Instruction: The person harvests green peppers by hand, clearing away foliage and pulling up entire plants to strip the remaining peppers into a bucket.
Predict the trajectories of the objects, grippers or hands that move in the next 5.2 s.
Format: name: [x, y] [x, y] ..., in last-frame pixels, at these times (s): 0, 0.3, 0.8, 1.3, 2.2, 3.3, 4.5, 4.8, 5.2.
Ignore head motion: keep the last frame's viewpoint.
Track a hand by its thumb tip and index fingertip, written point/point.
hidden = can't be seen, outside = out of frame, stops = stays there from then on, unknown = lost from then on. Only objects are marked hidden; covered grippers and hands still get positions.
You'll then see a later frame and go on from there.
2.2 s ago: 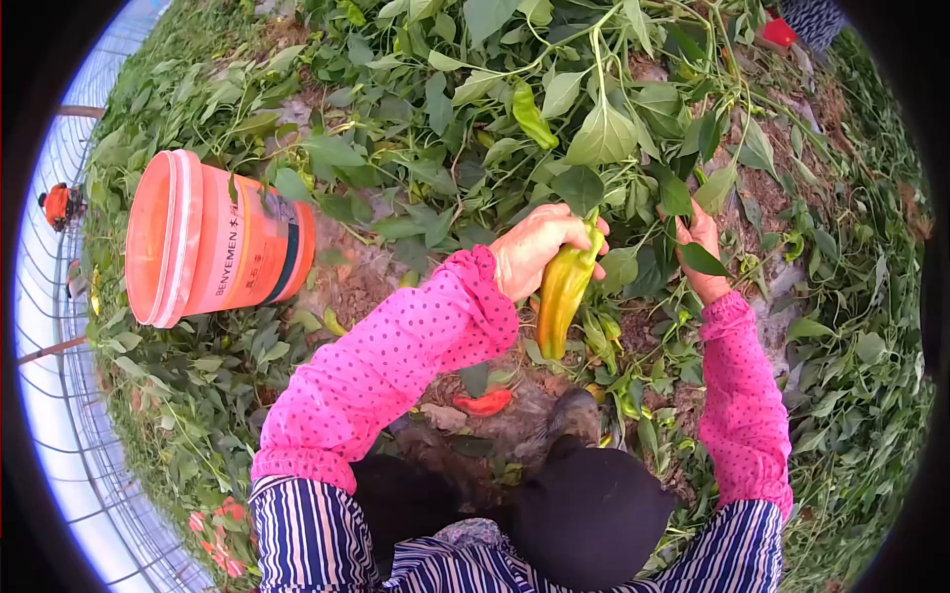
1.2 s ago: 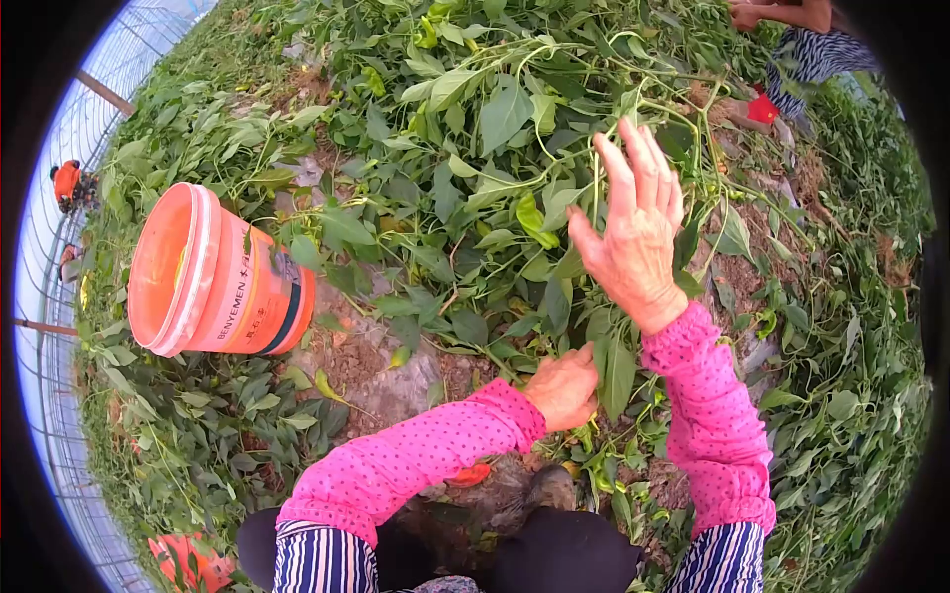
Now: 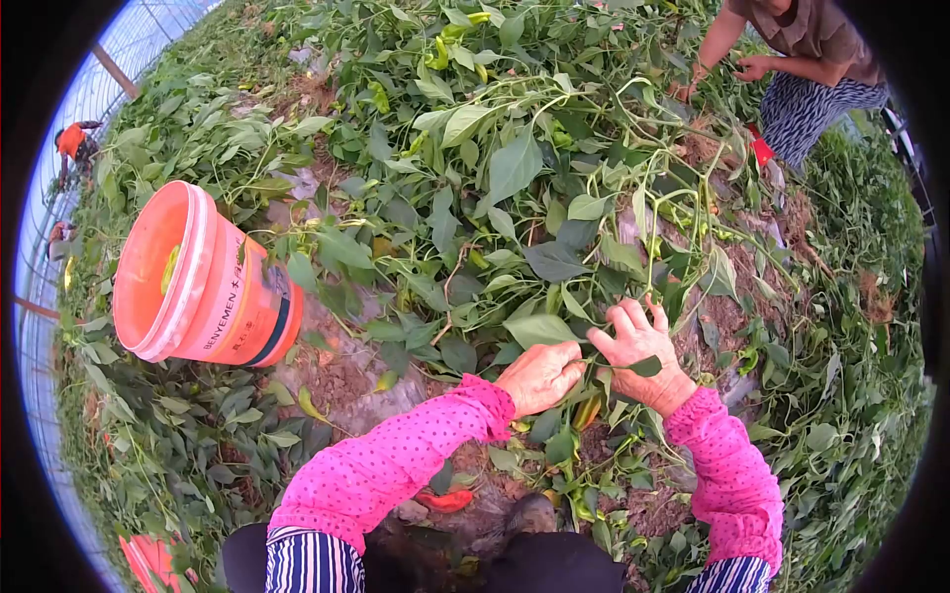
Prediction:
uprooted pepper plant: [623, 215] [615, 235] [610, 222] [617, 212] [654, 387] [660, 397] [650, 370] [636, 341] [637, 317]
curled green pepper: [515, 374] [502, 420] hidden hidden hidden hidden hidden hidden hidden
small green pepper: hidden hidden hidden hidden [584, 353] [584, 353] [567, 342] [525, 342] [425, 340]
left hand: [579, 367]/[568, 365] [494, 432]/[478, 434] [150, 256]/[149, 255] [163, 273]/[165, 277] [179, 265]/[177, 243] [571, 338]/[554, 336] [536, 354]/[527, 348] [535, 358]/[527, 350] [424, 344]/[428, 324]
right hand: [604, 362]/[598, 336] [676, 366]/[680, 359] [572, 297]/[597, 279] [594, 207]/[615, 212] [656, 469]/[646, 458] [639, 461]/[647, 444] [626, 543]/[630, 512] [567, 331]/[552, 305] [566, 341]/[570, 333]

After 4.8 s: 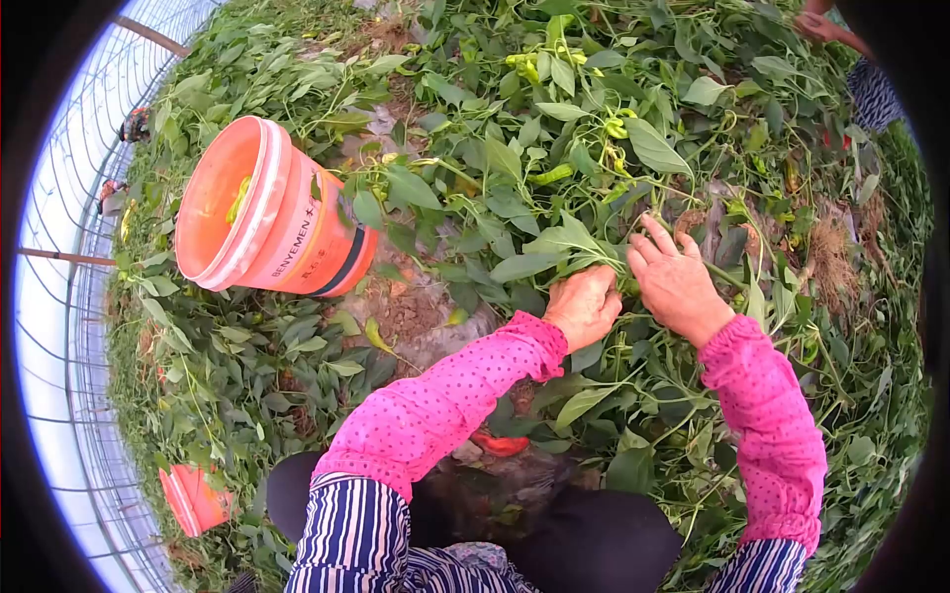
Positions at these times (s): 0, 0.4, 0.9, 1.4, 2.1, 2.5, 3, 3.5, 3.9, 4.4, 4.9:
uprooted pepper plant: [712, 304] [718, 278] stops
small green pepper: [615, 280] [524, 258] hidden hidden hidden hidden hidden hidden hidden hidden hidden
forked leafy pepper branch: [468, 185] [468, 185] [468, 185] [500, 288] [512, 312] [502, 323] [497, 337] [497, 337] [488, 337] [505, 339] [490, 361]
light green pepper: hidden hidden hidden [497, 300] [497, 300] [502, 316] hidden hidden hidden [404, 360] [183, 173]
left hand: [616, 303]/[609, 294] [515, 269]/[523, 247] [229, 209]/[226, 205] [231, 211]/[225, 204] [473, 307]/[482, 297] [495, 325]/[511, 295] [495, 334]/[496, 334] [441, 330]/[445, 314] [458, 313]/[466, 293] [378, 379]/[393, 375] [183, 206]/[190, 196]
right hand: [650, 281]/[638, 251] [644, 293]/[648, 286] [554, 276]/[558, 260] [527, 256]/[522, 258] [549, 261]/[529, 265] [524, 296]/[516, 296] [509, 328]/[522, 321] [525, 327]/[538, 318] [522, 336]/[536, 326] [535, 337]/[538, 323] [593, 406]/[596, 397]

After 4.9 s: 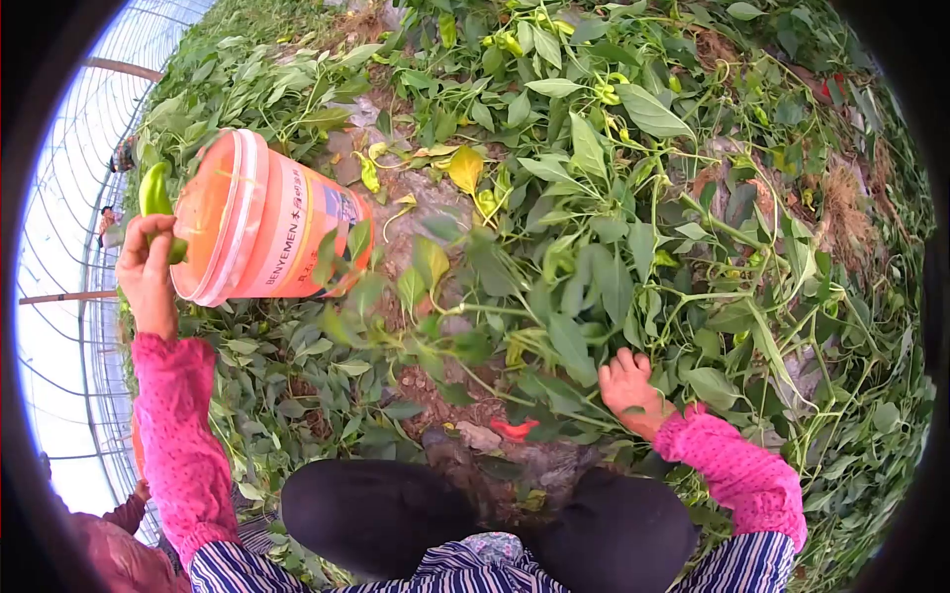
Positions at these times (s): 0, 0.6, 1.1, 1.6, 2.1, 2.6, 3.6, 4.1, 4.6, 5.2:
uprooted pepper plant: [735, 245] [735, 245] [735, 245] [735, 245] [717, 234] [724, 198] [716, 192] stops
forked leafy pepper branch: [497, 348] [452, 371] [497, 440] [494, 404] stops
light green pepper: [156, 200] [197, 261] hidden hidden hidden hidden hidden hidden hidden hidden
small green pepper: hidden hidden [577, 260] [538, 270] [490, 283] [434, 299] hidden hidden hidden hidden
blemished green pepper: hidden hidden hidden hidden [550, 214] [550, 214] [501, 273] [563, 297] hidden hidden
left hand: [162, 233]/[167, 221] [184, 243]/[185, 239] [181, 217]/[181, 209] [584, 269]/[581, 251] [561, 353]/[557, 347] [405, 302]/[415, 285] [315, 248]/[315, 226] [223, 218]/[202, 196] [250, 228]/[226, 220] [252, 226]/[225, 226]
right hand: [611, 385]/[613, 376] [536, 385]/[534, 345] [556, 431]/[564, 414] [529, 402]/[536, 383] [618, 276]/[614, 268] [681, 313]/[681, 302] [530, 289]/[519, 250] [595, 315]/[592, 284] [516, 212]/[521, 198] [544, 236]/[492, 245]

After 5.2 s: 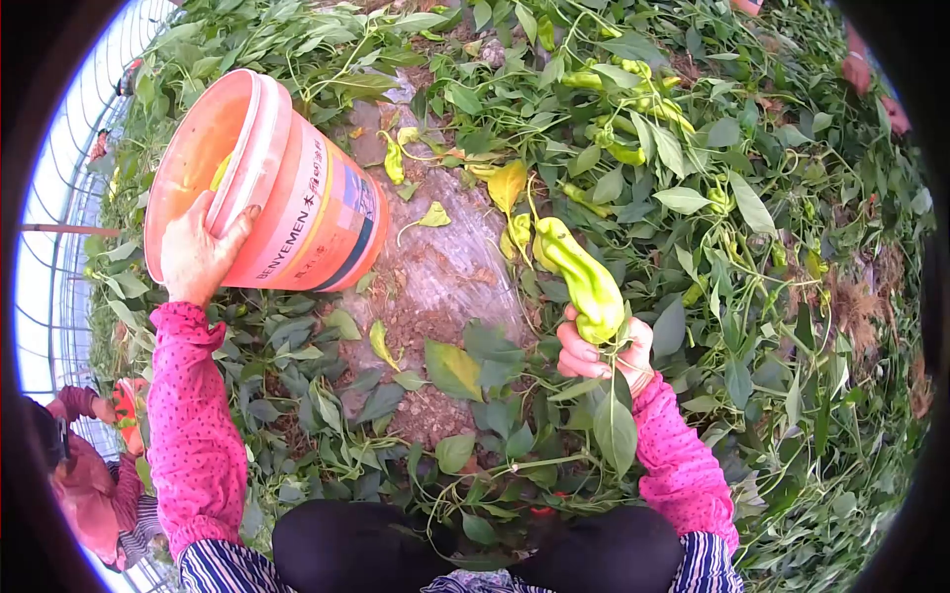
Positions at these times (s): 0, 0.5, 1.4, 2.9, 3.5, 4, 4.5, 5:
long wrinkled green pepper: [582, 279] [546, 391] [458, 444] [255, 314] hidden hidden hidden hidden
slender light green pepper: [585, 200] [585, 200] [585, 200] [585, 200] [581, 206] [552, 243] [588, 263] [286, 199]
left hand: [255, 212]/[219, 202] [505, 404]/[580, 321] [522, 406]/[523, 402] [307, 303]/[302, 286] [237, 194]/[217, 184] [242, 187]/[215, 180] [241, 191]/[213, 179] [333, 218]/[315, 177]
right hand: [630, 322]/[566, 313] [580, 405]/[548, 391] [549, 391]/[547, 375] [610, 360]/[621, 349] [609, 188]/[615, 190] [564, 256]/[556, 248] [621, 290]/[587, 267] [667, 216]/[683, 197]

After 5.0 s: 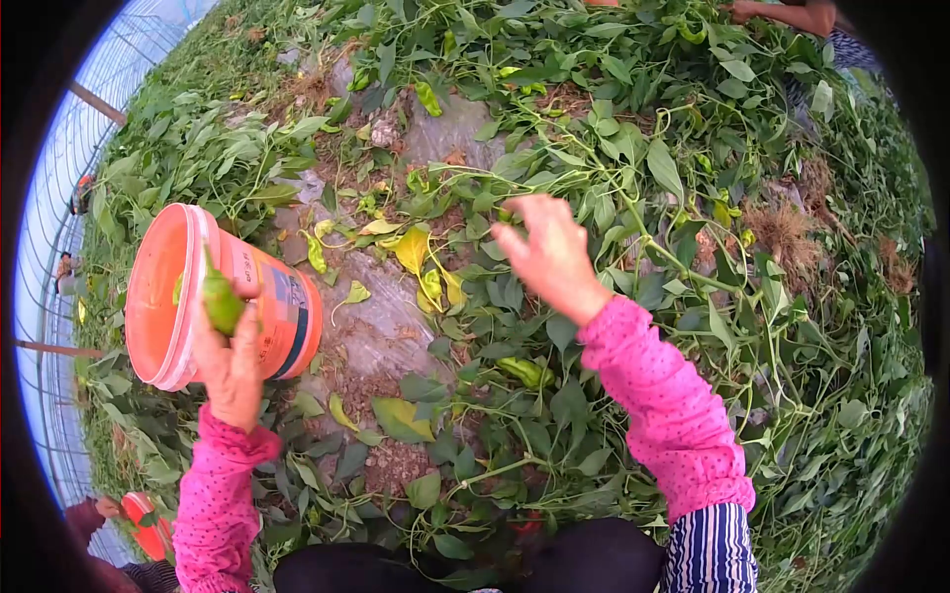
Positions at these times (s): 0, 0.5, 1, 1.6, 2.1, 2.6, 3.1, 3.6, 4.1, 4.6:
uprooted pepper plant: [653, 245] [619, 318] [640, 367] [621, 353] [624, 332] stops
left hand: [247, 307]/[232, 283] [165, 315]/[167, 311] [166, 315]/[163, 307] [677, 520]/[680, 489] [356, 501]/[350, 492] [363, 575]/[357, 571] [350, 538]/[345, 529] [333, 518]/[332, 509] [321, 453]/[324, 443] [133, 362]/[180, 378]
right hand: [500, 232]/[516, 210] [620, 331]/[607, 303] [645, 376]/[640, 363] [636, 369]/[624, 348] [640, 366]/[624, 341] [647, 330]/[634, 314] [503, 393]/[481, 382] [457, 418]/[446, 412] [436, 384]/[427, 381] outside/[526, 570]

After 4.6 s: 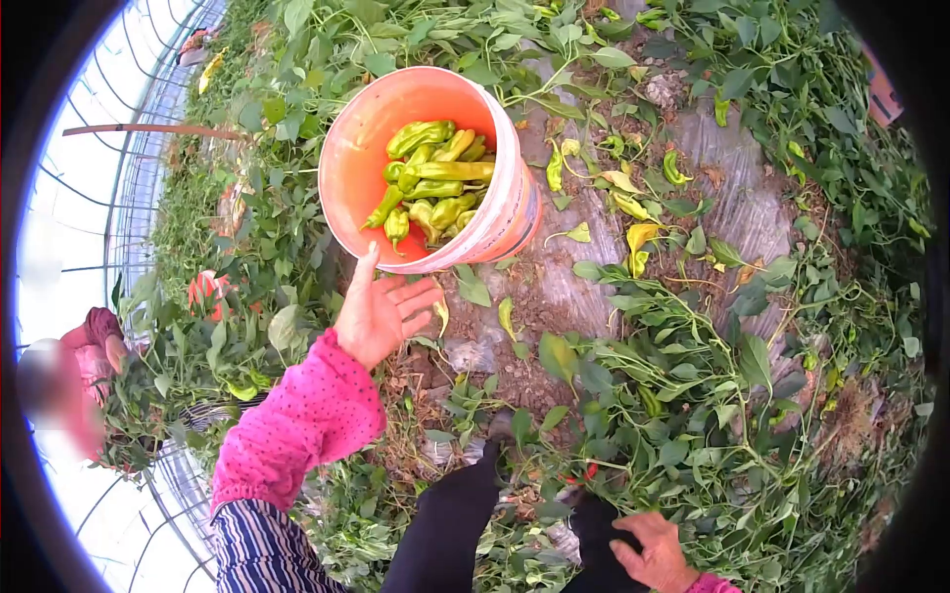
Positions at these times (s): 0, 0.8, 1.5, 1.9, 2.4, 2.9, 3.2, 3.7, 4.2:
orange plastic bucket: [429, 170] [429, 180] [422, 195] [417, 176] [411, 96] outside outside outside outside
left hand: [368, 245]/[413, 268] [402, 255]/[407, 258] [418, 274]/[419, 278] [413, 258]/[414, 262] [405, 175]/[414, 182] outside outside outside outside
right hand: [614, 549]/[618, 529] [590, 580]/[607, 568] [593, 522]/[609, 512] [686, 289]/[702, 275] [824, 208]/[818, 194] [861, 125]/[854, 122] [823, 80]/[819, 81] [780, 74]/[777, 76] [815, 82]/[811, 81]

